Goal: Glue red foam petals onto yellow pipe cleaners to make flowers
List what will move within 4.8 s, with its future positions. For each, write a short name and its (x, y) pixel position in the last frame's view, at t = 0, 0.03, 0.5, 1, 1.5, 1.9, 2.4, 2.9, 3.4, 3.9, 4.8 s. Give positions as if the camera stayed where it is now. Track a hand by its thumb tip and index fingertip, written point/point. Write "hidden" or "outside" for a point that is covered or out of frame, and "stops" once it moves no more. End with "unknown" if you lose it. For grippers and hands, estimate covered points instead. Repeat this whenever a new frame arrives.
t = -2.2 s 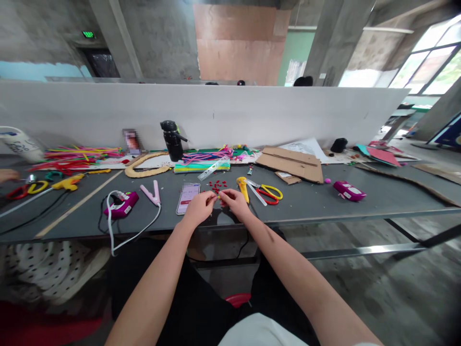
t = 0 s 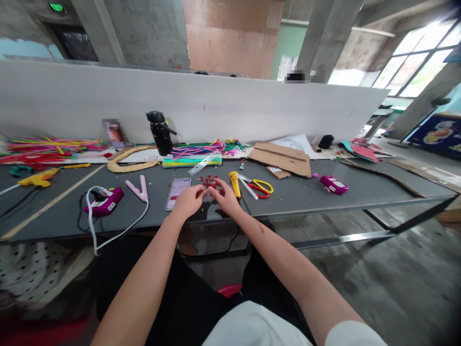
right hand: (198, 193)/(200, 185) (198, 193)/(200, 183) (220, 194)/(228, 202) unknown

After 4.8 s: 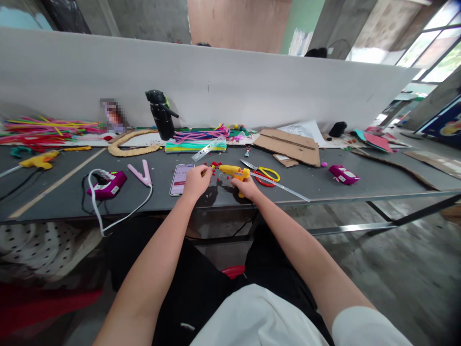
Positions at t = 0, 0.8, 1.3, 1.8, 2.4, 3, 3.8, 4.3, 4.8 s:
yellow hot glue gun: (236, 172) (236, 172) (241, 165) stops
yellow pipe cleaner flower with red petals: (214, 166) (213, 167) (204, 159) (204, 159) (204, 160) (205, 160) (215, 167) (215, 166) (210, 165)
left hand: (200, 172)/(200, 179) (200, 171)/(198, 181) (189, 163)/(192, 170) unknown
right hand: (221, 185)/(223, 186) (221, 185)/(223, 186) (223, 172)/(226, 174) (225, 173)/(234, 173) (218, 182)/(216, 184) (215, 182)/(216, 186) (206, 171)/(204, 175) (203, 172)/(204, 178) (212, 169)/(214, 174)

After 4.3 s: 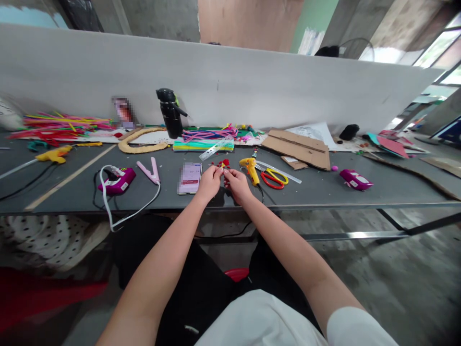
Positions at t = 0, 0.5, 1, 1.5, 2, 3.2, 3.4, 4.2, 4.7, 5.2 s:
right hand: (212, 172)/(212, 178) (221, 170)/(222, 174) (218, 172)/(217, 174) (226, 168)/(226, 172) (221, 170)/(220, 173) (220, 171)/(220, 174) (221, 171)/(220, 175) (219, 172)/(219, 175) (220, 172)/(220, 175) (219, 171)/(218, 169)

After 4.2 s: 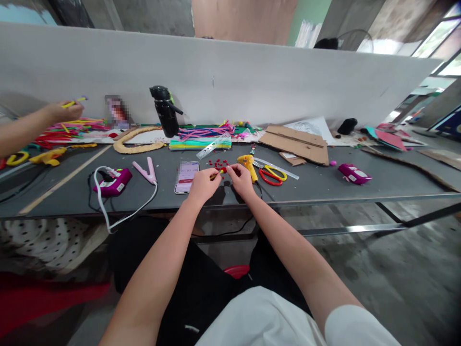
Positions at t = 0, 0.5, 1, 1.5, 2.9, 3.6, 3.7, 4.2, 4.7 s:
yellow pipe cleaner flower with red petals: (223, 171) (223, 170) (223, 170) (223, 170) (215, 167) stops
left hand: (209, 178)/(210, 183) (209, 178)/(211, 182) (209, 176)/(210, 181) (210, 177)/(211, 182) (200, 173)/(199, 181) (207, 172)/(206, 179) stops
right hand: (216, 170)/(216, 173) (217, 169)/(217, 173) (217, 169)/(215, 166) (216, 170)/(214, 170) (209, 179)/(208, 181) (209, 176)/(208, 179) (208, 177)/(208, 180) (207, 176)/(208, 178) (209, 175)/(209, 176)

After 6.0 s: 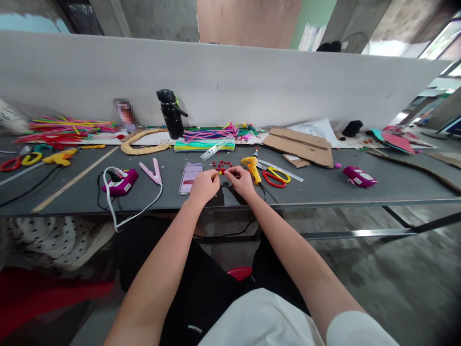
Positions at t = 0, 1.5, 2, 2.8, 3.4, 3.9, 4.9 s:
yellow pipe cleaner flower with red petals: (222, 172) (222, 173) (222, 180) (220, 181) (219, 180) (220, 179) (210, 171)
left hand: (207, 179)/(210, 180) (208, 180)/(212, 182) (209, 186)/(208, 189) (206, 184)/(205, 188) (207, 183)/(206, 187) (208, 183)/(207, 188) (197, 177)/(196, 182)
right hand: (214, 175)/(215, 177) (214, 173)/(213, 170) (213, 178)/(210, 175) (211, 180)/(212, 180) (211, 181)/(211, 180) (211, 182)/(212, 180) (207, 182)/(205, 182)

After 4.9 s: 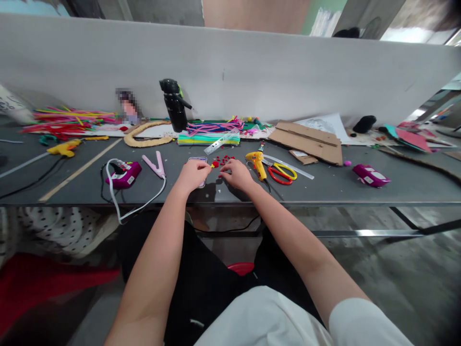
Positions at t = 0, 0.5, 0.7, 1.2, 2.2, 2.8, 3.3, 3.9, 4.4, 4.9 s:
yellow pipe cleaner flower with red petals: (215, 165) (214, 165) (214, 166) (225, 164) (228, 162) (228, 163) (225, 164) (225, 169) stops
left hand: (201, 171)/(200, 177) (201, 172)/(200, 178) (201, 173)/(200, 178) (216, 169)/(211, 177) (219, 167)/(218, 173) (218, 168)/(216, 174) (214, 170)/(209, 180) (212, 176)/(210, 183) stops
right hand: (211, 177)/(209, 177) (213, 179)/(211, 180) (214, 176)/(212, 178) (217, 167)/(217, 172) (219, 166)/(219, 171) (219, 167)/(219, 172) (221, 165)/(221, 168) (219, 168)/(218, 172) (218, 169)/(218, 172) (217, 168)/(214, 167)

